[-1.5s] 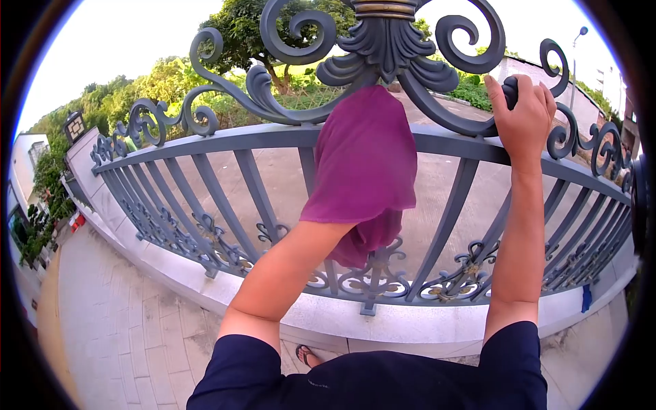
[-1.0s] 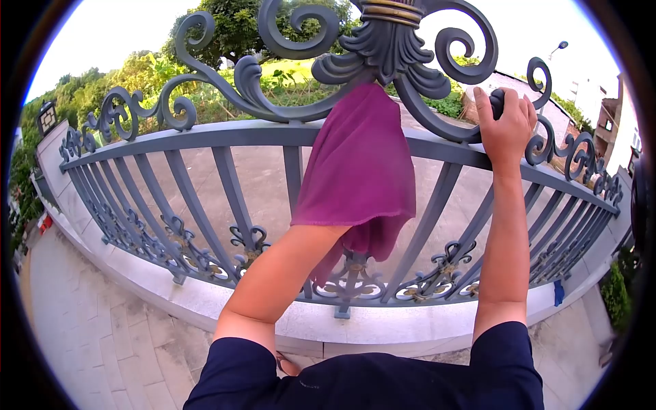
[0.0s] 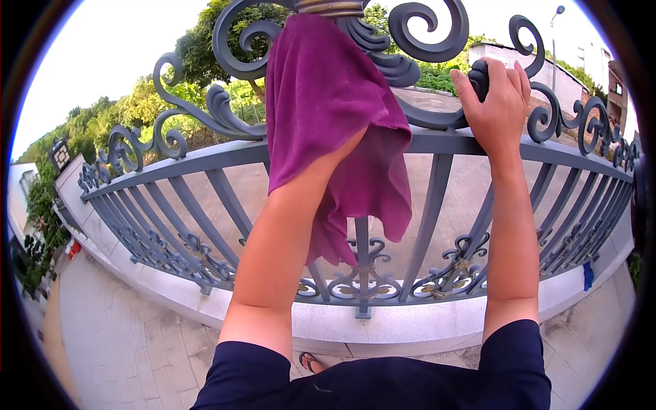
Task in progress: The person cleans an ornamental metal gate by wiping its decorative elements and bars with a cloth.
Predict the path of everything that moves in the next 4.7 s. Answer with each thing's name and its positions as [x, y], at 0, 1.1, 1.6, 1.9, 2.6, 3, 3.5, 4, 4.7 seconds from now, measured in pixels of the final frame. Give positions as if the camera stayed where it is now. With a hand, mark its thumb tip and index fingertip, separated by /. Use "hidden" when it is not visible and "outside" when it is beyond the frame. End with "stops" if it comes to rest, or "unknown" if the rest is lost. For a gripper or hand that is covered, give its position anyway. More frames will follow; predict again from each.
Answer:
purple cloth: [333, 123] [333, 169] [341, 161] [312, 154] [320, 166] [327, 172] [356, 168] [318, 130] hidden
left hand: [366, 94]/[333, 52] [366, 174]/[338, 122] [373, 160]/[340, 111] [356, 120]/[343, 86] [355, 151]/[343, 114] [365, 167]/[338, 125] [391, 166]/[380, 131] [343, 109]/[331, 91] unknown
right hand: [455, 73]/[478, 63] [456, 74]/[479, 61] [455, 74]/[478, 62] [453, 72]/[480, 61] [455, 74]/[478, 62] [456, 75]/[478, 61] [455, 83]/[477, 51] [459, 79]/[478, 57] [465, 84]/[485, 66]

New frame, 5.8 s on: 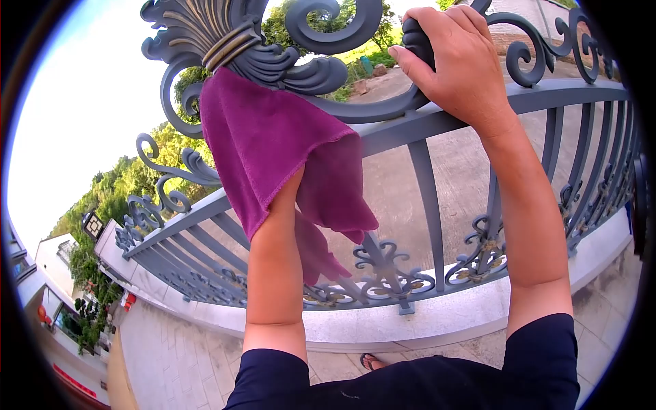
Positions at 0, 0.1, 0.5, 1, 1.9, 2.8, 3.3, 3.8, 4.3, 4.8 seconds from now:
purple cloth: [285, 156] [284, 143] [333, 145] [292, 189] [301, 185] [299, 192] [261, 174] [265, 162] [261, 173] [259, 162]
left hand: [301, 130]/[258, 108] [312, 114]/[265, 87] [352, 138]/[312, 98] [327, 183]/[295, 149] [342, 179]/[306, 137] [332, 185]/[297, 148] [281, 150]/[251, 126] [280, 125]/[250, 105] [260, 140]/[236, 128] [273, 128]/[251, 107]
right hand: [403, 48]/[416, 20] [405, 52]/[419, 23] [397, 53]/[408, 18] [395, 50]/[403, 18] [396, 54]/[405, 18] [395, 54]/[403, 18] [392, 52]/[399, 19] [395, 56]/[404, 23] [406, 51]/[419, 21] [414, 53]/[421, 22]

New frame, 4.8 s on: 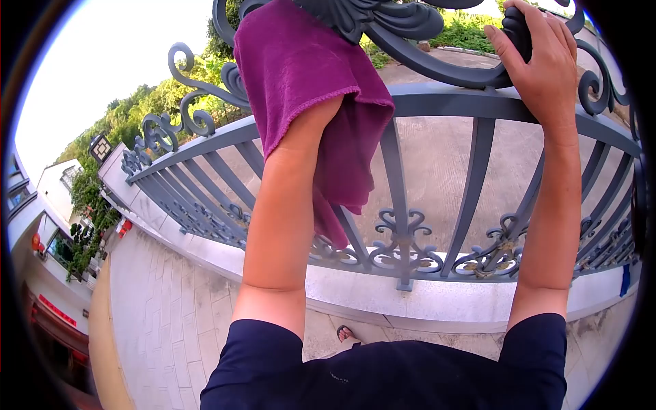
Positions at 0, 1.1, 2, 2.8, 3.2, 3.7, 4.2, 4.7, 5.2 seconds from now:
purple cloth: [313, 92] [331, 141] [324, 152] [290, 127] [309, 114] [289, 134] [329, 126] [319, 126] [302, 128]
left hand: [339, 60]/[318, 33] [369, 142]/[354, 94] [359, 147]/[350, 97] [304, 79]/[288, 50] [325, 108]/[304, 69] [327, 123]/[322, 81] [362, 125]/[349, 73] [358, 114]/[347, 65] [324, 106]/[317, 61]
right hand: [509, 38]/[524, 16] [492, 28]/[507, 6] [491, 22]/[506, 7] [490, 23]/[507, 6] [492, 25]/[507, 6] stops

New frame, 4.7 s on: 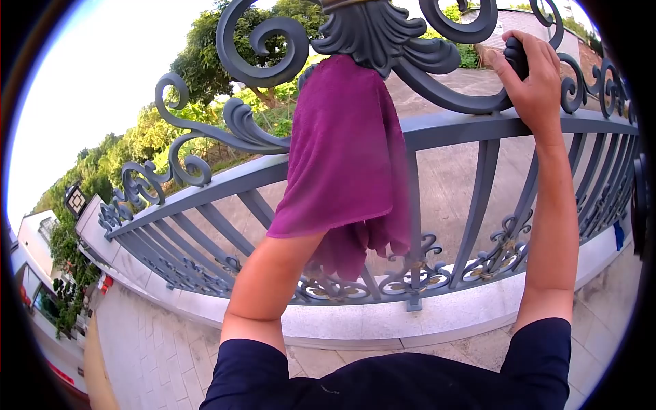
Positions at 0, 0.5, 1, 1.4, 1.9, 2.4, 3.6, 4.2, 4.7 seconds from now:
purple cloth: [345, 166] [326, 170] [318, 165] [298, 141] hidden hidden [442, 216] [386, 271] [371, 290]
left hand: [386, 150]/[369, 101] [348, 144]/[335, 98] [320, 147]/[307, 102] [313, 91]/[299, 56] unknown
right hand: [493, 55]/[505, 35] [496, 54]/[506, 36] [497, 53]/[508, 36] [498, 53]/[510, 38] [501, 60]/[517, 43] [505, 63]/[518, 46] [442, 178]/[464, 144] [381, 230]/[391, 195] [389, 290]/[387, 258]

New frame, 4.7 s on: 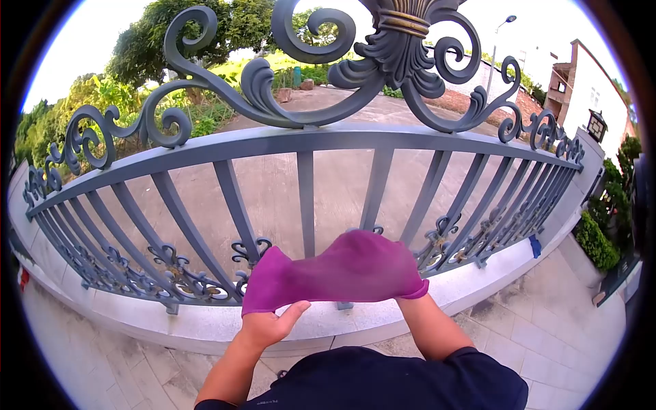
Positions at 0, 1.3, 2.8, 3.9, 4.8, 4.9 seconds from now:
purple cloth: [340, 271] [348, 53] [376, 57] [335, 86] [295, 67] [288, 87]
left hand: [308, 305]/[300, 282] [162, 99]/[154, 92] [156, 109]/[148, 95] stops
right hand: [350, 274]/[349, 243] [302, 39]/outside [319, 28]/outside [308, 42]/[321, 3] [248, 68]/[271, 19] [242, 88]/[255, 37]

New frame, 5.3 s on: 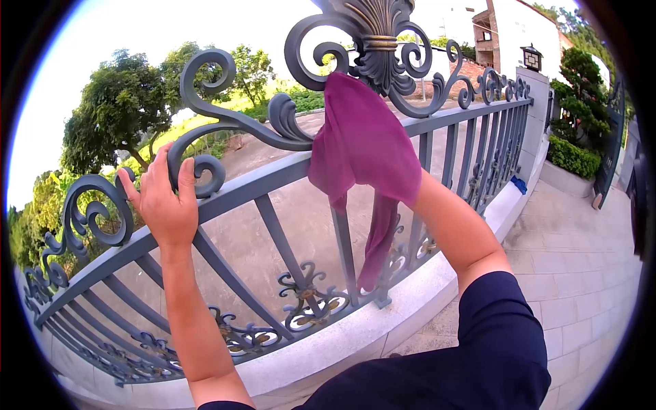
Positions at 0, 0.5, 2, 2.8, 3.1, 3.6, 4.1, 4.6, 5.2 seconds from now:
purple cloth: [365, 149] [344, 120] [348, 136] [295, 130] [287, 112] [359, 114] [327, 166] [320, 138] hidden
right hand: [341, 134]/[338, 91] [315, 121]/[308, 79] [321, 123]/[324, 82] [263, 129]/[260, 86] [248, 127]/[243, 87] [327, 106]/[335, 64] [311, 139]/[310, 109] [285, 128]/[278, 91] unknown

